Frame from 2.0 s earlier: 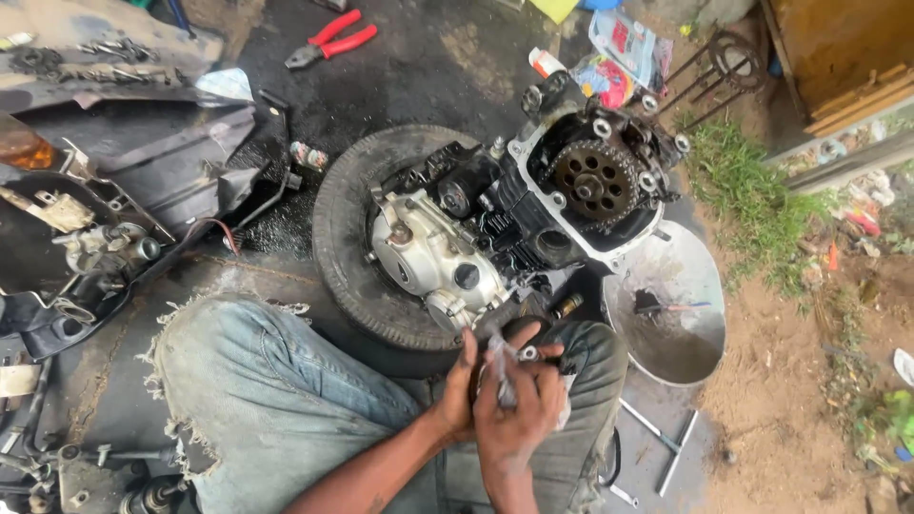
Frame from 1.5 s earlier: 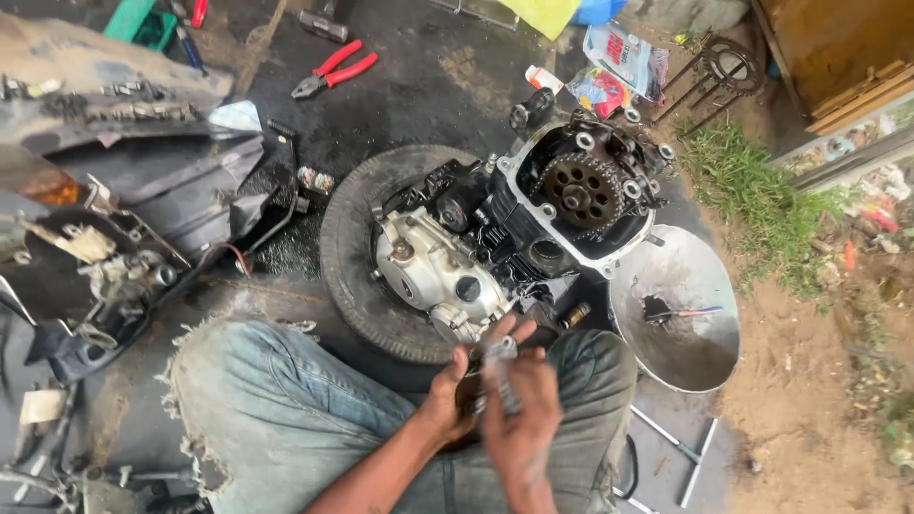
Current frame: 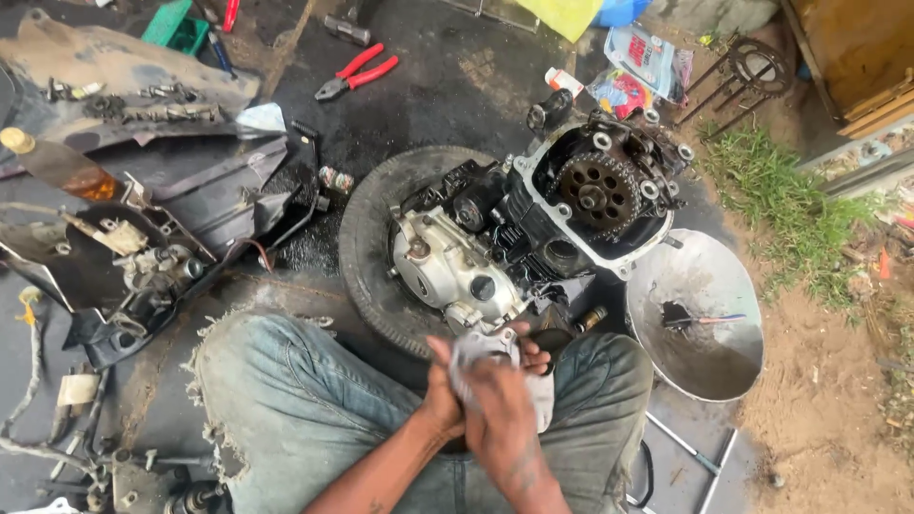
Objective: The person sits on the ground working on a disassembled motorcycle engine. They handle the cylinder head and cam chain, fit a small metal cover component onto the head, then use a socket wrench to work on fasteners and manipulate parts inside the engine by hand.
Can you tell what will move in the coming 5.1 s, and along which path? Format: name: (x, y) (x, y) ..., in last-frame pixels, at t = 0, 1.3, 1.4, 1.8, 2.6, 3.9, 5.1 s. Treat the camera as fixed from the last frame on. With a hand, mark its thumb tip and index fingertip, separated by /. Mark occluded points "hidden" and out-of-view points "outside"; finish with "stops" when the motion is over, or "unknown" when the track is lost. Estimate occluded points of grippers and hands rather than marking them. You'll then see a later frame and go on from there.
small metal cam cover: (493, 357) (486, 366) (496, 365) (490, 365) (489, 360) (497, 367) (610, 397)
grey cleaning rag: (483, 363) (475, 363) (467, 373) (470, 366) (491, 376) (523, 369) hidden
left hand: (432, 330)/(524, 329) (434, 316)/(512, 305) (428, 316)/(513, 307) (428, 314)/(520, 315) (446, 330)/(507, 303) (460, 336)/(520, 318) (589, 394)/(600, 381)
right hand: (478, 402)/(468, 375) (481, 389)/(491, 363) (476, 405)/(474, 380) (473, 394)/(476, 367) (485, 378)/(499, 370) (511, 368)/(516, 336) (639, 407)/(667, 386)

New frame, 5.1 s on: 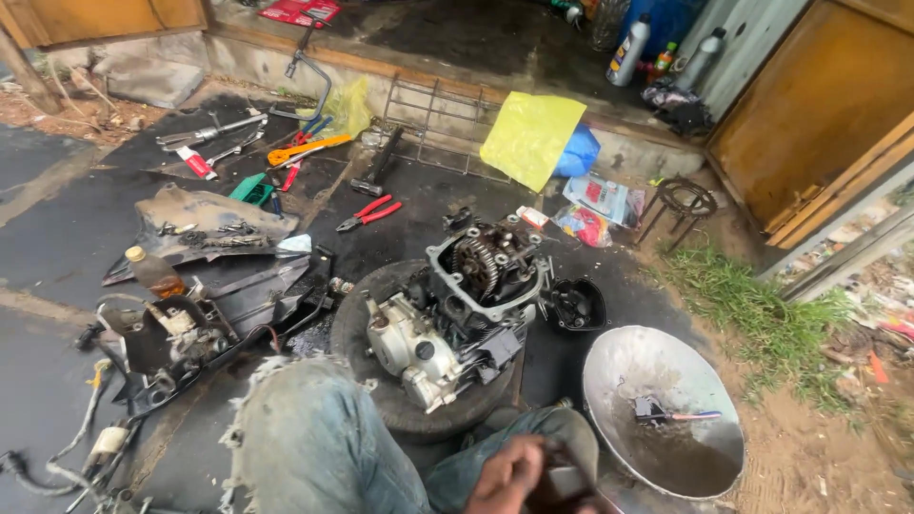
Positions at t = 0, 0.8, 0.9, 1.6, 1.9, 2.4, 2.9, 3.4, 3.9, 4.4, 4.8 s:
small metal cam cover: (560, 480) (536, 337) (550, 310) (521, 264) (520, 264) (529, 252) (511, 250) (513, 253) (518, 258) stops
left hand: (516, 458)/(532, 450) (505, 295)/(531, 294) (494, 255)/(516, 248) (473, 244)/(482, 231) (473, 245)/(485, 232) (474, 244)/(485, 230) (476, 249)/(485, 232) stops
right hand: (608, 505)/(632, 480) (512, 378)/(577, 322) (521, 342)/(575, 296) (514, 300)/(544, 253) (525, 300)/(545, 245) (538, 291)/(536, 221) (542, 276)/(485, 213) (558, 279)/(519, 217) (561, 285)/(556, 264) (559, 287)/(558, 265) (559, 284)/(560, 252)

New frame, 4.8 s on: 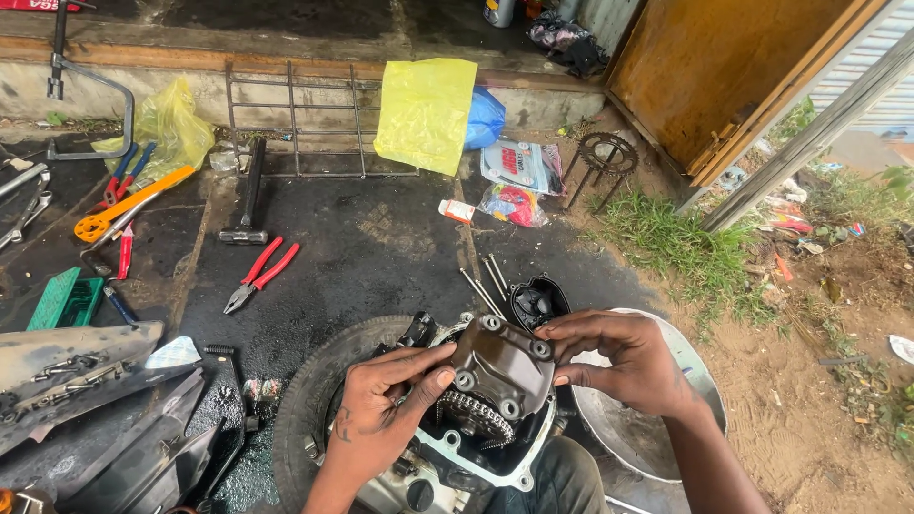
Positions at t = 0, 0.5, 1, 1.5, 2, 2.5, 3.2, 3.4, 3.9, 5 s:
left hand: (451, 374)/(453, 345) (452, 376)/(451, 345) (453, 374)/(453, 345) (453, 375)/(454, 346) (454, 373)/(456, 347) (458, 381)/(465, 353) (458, 391)/(465, 362) (457, 388)/(465, 364) (453, 379)/(460, 357) (458, 389)/(467, 364)
right hand: (561, 379)/(550, 333) (561, 378)/(550, 335) (562, 375)/(551, 332) (564, 377)/(557, 350) (567, 388)/(556, 342) (532, 430)/(505, 328) (568, 387)/(462, 340) (568, 395)/(467, 335) (562, 390)/(480, 336) (532, 430)/(488, 306)

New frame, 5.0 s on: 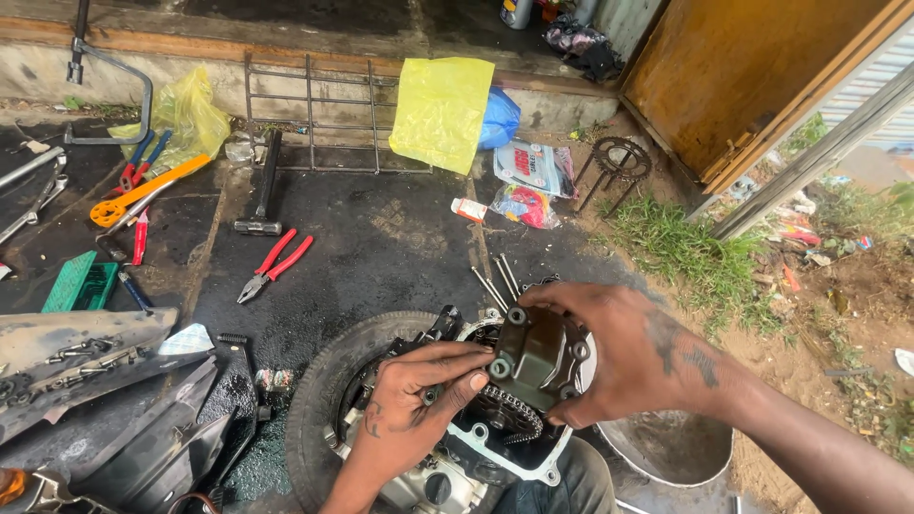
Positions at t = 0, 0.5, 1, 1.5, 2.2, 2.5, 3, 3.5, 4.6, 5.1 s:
small metal cam cover: (540, 357) (533, 370) (531, 366) (529, 365) (527, 360) (527, 362) (527, 365) (516, 368) (512, 395) (516, 388)
left hand: (483, 379)/(492, 355) (482, 379)/(485, 346) (475, 381)/(481, 359) (471, 384)/(473, 363) (469, 379)/(474, 358) (469, 381)/(473, 358) (468, 382)/(473, 360) (454, 388)/(453, 362) (441, 416)/(443, 388) (443, 413)/(447, 387)
right hand: (558, 420)/(514, 299) (590, 396)/(488, 329) (580, 403)/(511, 293) (583, 393)/(511, 274) (577, 382)/(533, 251) (578, 385)/(534, 253) (577, 390)/(532, 260) (575, 407)/(549, 335) (564, 400)/(550, 359) (573, 396)/(559, 356)

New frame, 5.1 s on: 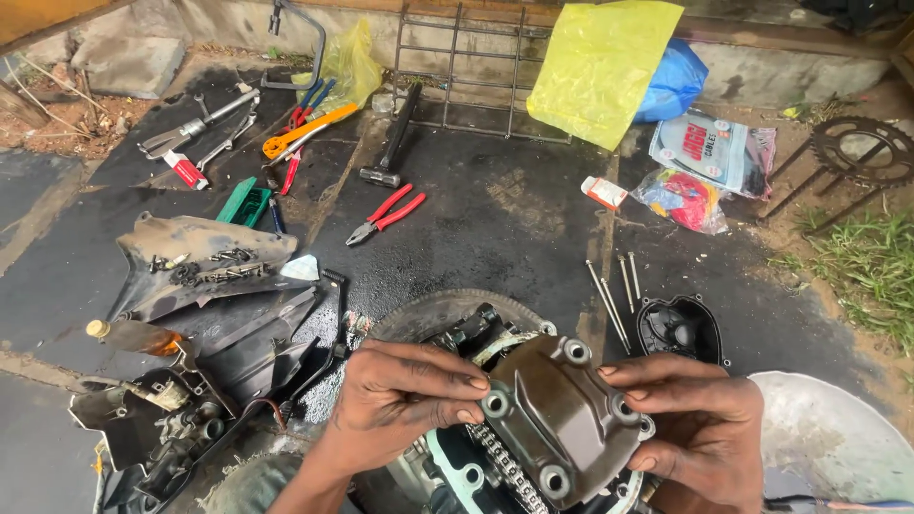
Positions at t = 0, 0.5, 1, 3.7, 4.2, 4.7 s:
small metal cam cover: (564, 417) (571, 415) (573, 416) (563, 374) stops
right hand: (644, 455)/(639, 395) (651, 453)/(649, 399) (661, 456)/(659, 389) (627, 344)/(635, 332) unknown

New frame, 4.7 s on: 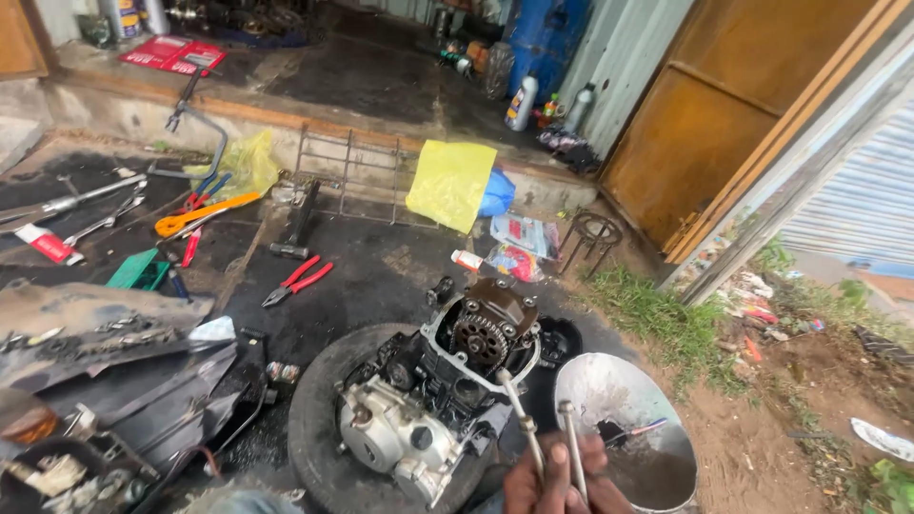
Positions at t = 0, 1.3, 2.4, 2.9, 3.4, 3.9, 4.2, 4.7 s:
bunch of long steel bolts: hidden (455, 392) (410, 377) (453, 388) (451, 411) (394, 378) (383, 371) (388, 369)
long steel bolt: hidden (444, 371) (399, 347) (449, 368) (453, 364) (520, 247) (518, 248) (491, 251)
left hand: (558, 452)/(579, 455) (472, 391)/(497, 384) (420, 357)/(443, 344) (461, 398)/(490, 394) (464, 402)/(497, 405) (417, 376)/(445, 375) (391, 358)/(420, 350) (393, 352)/(423, 345)

